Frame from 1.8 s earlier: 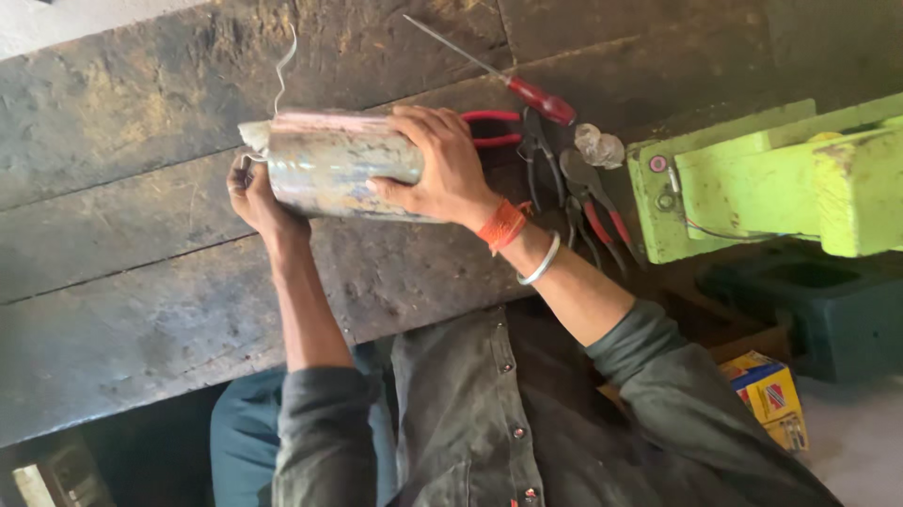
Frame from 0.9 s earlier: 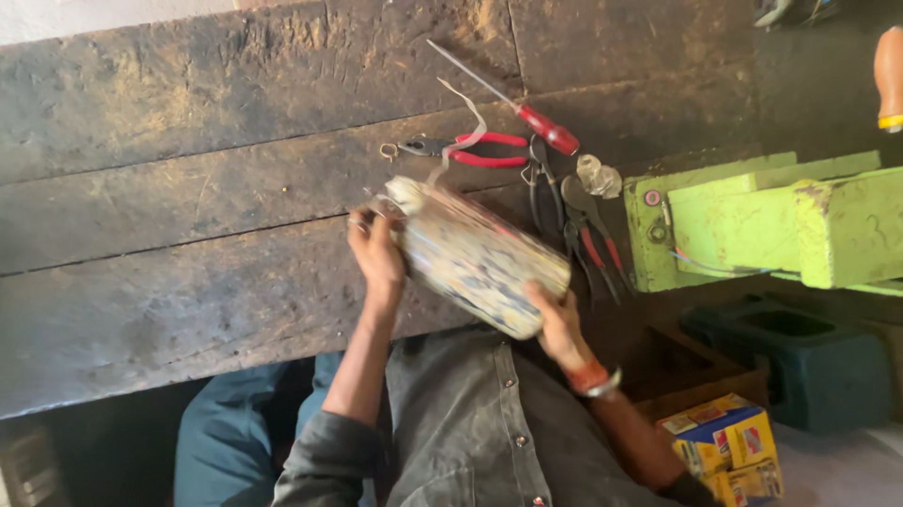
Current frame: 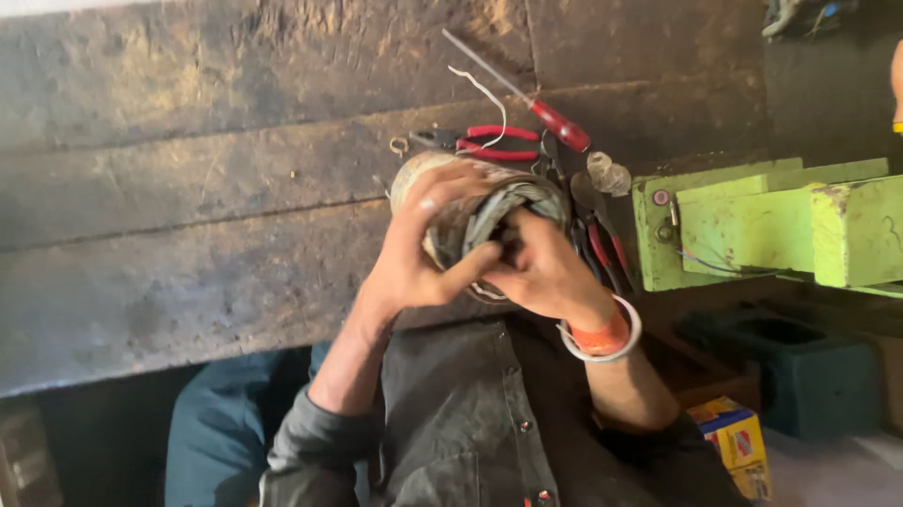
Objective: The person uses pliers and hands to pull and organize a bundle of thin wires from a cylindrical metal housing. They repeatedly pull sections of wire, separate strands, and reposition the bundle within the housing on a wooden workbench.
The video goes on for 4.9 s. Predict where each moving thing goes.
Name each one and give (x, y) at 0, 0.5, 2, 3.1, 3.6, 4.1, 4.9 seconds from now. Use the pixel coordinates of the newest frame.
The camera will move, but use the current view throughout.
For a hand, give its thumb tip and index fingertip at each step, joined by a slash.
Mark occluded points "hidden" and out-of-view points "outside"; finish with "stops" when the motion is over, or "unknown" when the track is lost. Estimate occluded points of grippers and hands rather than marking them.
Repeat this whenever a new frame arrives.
cylindrical metal motor housing: (473, 225) (482, 220) (473, 202) (456, 192) (452, 177) (457, 187) (468, 203)
small gray-handled cutting pliers: (580, 240) (580, 240) (613, 267) (562, 194) (545, 193) (550, 198) (565, 205)
left hand: (479, 248)/(481, 201) (459, 209)/(458, 184) (481, 212)/(491, 181) (488, 179)/(485, 156) (484, 181)/(482, 159) (484, 176)/(481, 159) (482, 192)/(477, 180)
right hand: (470, 267)/(470, 218) (540, 267)/(552, 257) (588, 310)/(577, 278) (613, 226)/(582, 196) (597, 230)/(602, 233) (595, 209)/(588, 200) (546, 224)/(550, 210)

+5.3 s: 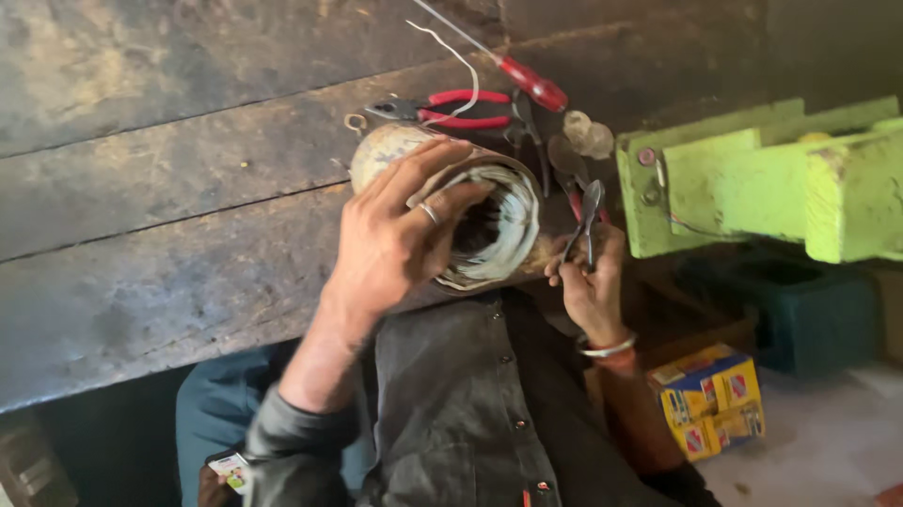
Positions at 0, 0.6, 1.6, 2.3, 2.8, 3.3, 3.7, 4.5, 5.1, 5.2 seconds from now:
cylindrical metal motor housing: (444, 204) (455, 208) (462, 193) (460, 189) (451, 187) (453, 181) (450, 181) (460, 200) (467, 208) (463, 208)
small gray-handled cutting pliers: (586, 225) (559, 278) (541, 271) (539, 266) (542, 266) (537, 259) (541, 264) (558, 244) hidden hidden
left hand: (457, 208)/(475, 184) (475, 201)/(488, 182) (477, 211)/(490, 197) (474, 206)/(484, 196) (473, 204)/(480, 193) (472, 197)/(483, 187) (471, 201)/(485, 185) (477, 208)/(486, 191) (481, 186)/(467, 161) (471, 193)/(463, 169)
right hand: (567, 261)/(583, 228) (593, 329)/(543, 282) (561, 321)/(524, 284) (557, 307)/(539, 282) (558, 295)/(527, 286) (554, 293)/(534, 294) (549, 297)/(543, 282) (541, 257)/(555, 253) (532, 239)/(542, 218) (532, 233)/(538, 214)

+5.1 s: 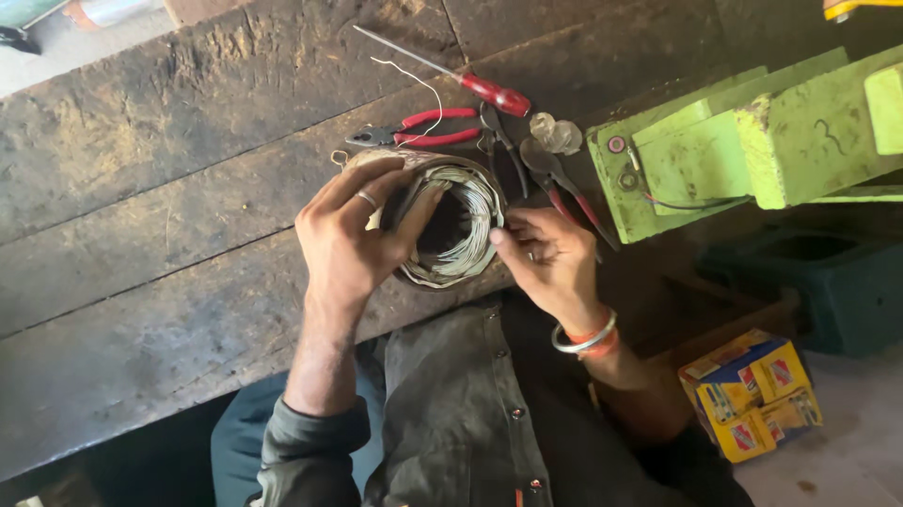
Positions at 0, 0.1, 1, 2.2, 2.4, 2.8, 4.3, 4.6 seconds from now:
white insulation paper strip: hidden hidden hidden hidden hidden hidden (433, 289) (496, 308)
left hand: (431, 192)/(413, 169) (425, 199)/(412, 177) (405, 249)/(394, 244) (416, 272)/(397, 280) (419, 261)/(392, 264) (418, 265)/(404, 261) (426, 283)/(404, 277) (427, 284)/(405, 277)
right hand: (502, 241)/(510, 220) (499, 236)/(504, 216) (507, 230)/(513, 216) (504, 228)/(513, 228) (503, 227)/(516, 227) (498, 232)/(525, 242) (494, 315)/(496, 288) (523, 312)/(508, 288)

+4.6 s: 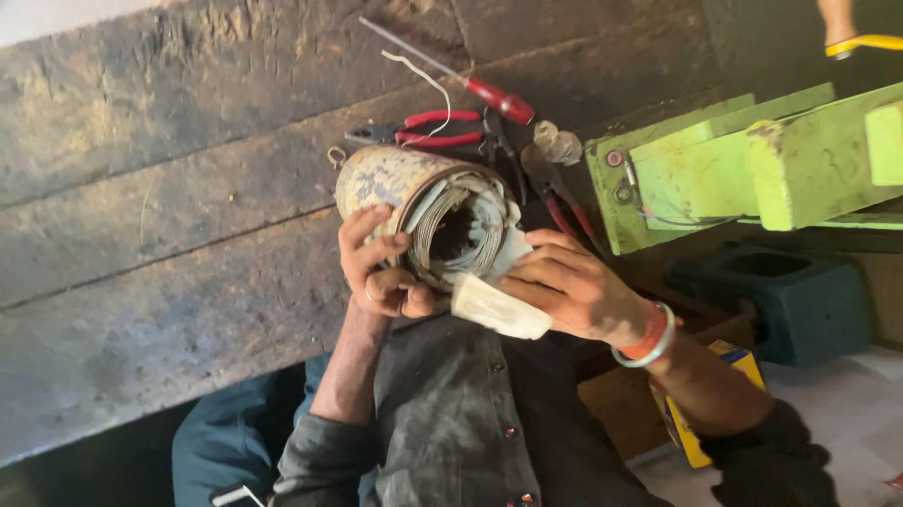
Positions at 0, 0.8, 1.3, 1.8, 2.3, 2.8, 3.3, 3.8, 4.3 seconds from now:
white insulation paper strip: (501, 300) (693, 15) (674, 63) (802, 59) hidden hidden hidden hidden hidden
left hand: (426, 278)/(404, 271) (438, 246)/(420, 255) (423, 237)/(400, 188) (418, 238)/(407, 203) (494, 277)/(424, 185) (485, 270)/(429, 180) (446, 237)/(413, 206) (470, 256)/(427, 228) (449, 248)/(438, 220)
right hand: (520, 308)/(508, 283) (613, 24)/(620, 8) (592, 122)/(611, 99) (537, 205)/(536, 187) (493, 252)/(484, 198) (492, 240)/(471, 165) (445, 220)/(468, 156) (486, 252)/(483, 164) (464, 234)/(462, 152)

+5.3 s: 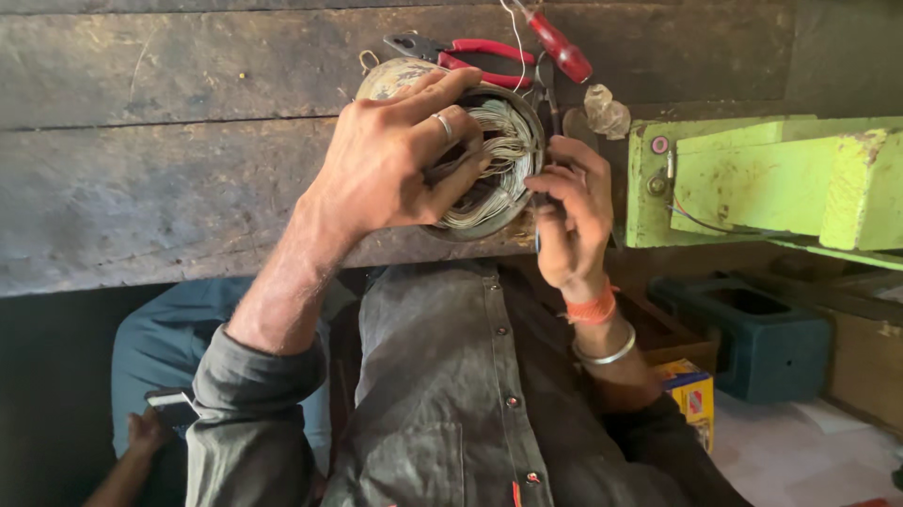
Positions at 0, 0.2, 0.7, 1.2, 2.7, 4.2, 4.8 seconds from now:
bundle of thin gray wires: (491, 161) (491, 156) (497, 159) (487, 165) (488, 171) (471, 162) (481, 164)
left hand: (476, 158)/(467, 132) (478, 164)/(467, 129) (492, 175)/(494, 116) (481, 160)/(475, 127) (472, 183)/(479, 121) (468, 171)/(477, 96) (480, 161)/(483, 110)
right hand: (547, 207)/(533, 181) (519, 217)/(511, 177) (498, 220)/(511, 164) (497, 218)/(496, 182) (505, 218)/(514, 207) (491, 218)/(492, 170) (498, 221)/(489, 203)

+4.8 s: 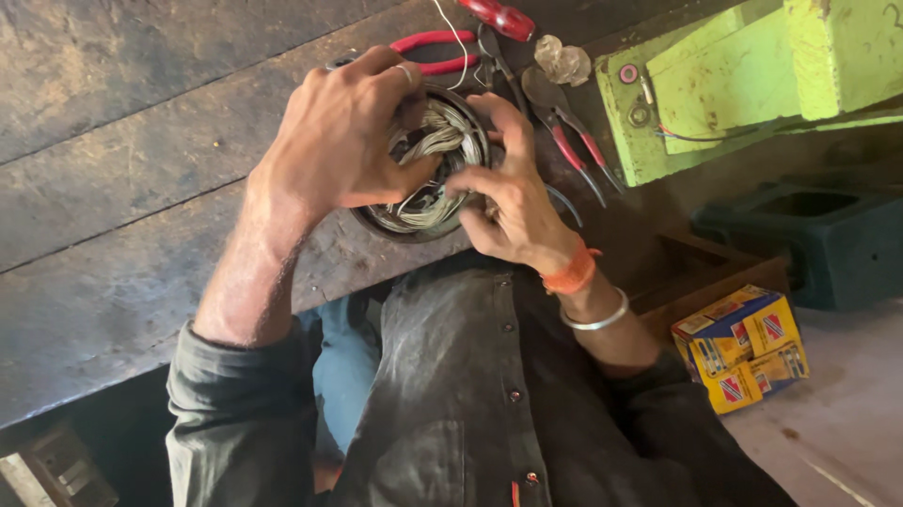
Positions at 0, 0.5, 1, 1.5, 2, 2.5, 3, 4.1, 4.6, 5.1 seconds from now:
bundle of thin gray wires: (430, 158) (439, 167) (431, 168) (429, 172) (429, 175) (434, 181) stops
left hand: (425, 156)/(409, 105) (452, 195)/(440, 88) (414, 166)/(469, 110) (413, 162)/(449, 125) (412, 168)/(455, 106) (417, 167)/(446, 125) (420, 168)/(448, 120) (420, 171)/(449, 129) (419, 172)/(445, 135) (421, 172)/(453, 124)
right hand: (470, 207)/(454, 192) (451, 236)/(443, 195) (454, 232)/(445, 194) (441, 239)/(430, 183) (442, 243)/(420, 206) (491, 223)/(484, 197) (487, 268)/(467, 204) (468, 298)/(458, 204) (464, 290)/(456, 208) (472, 282)/(463, 201)

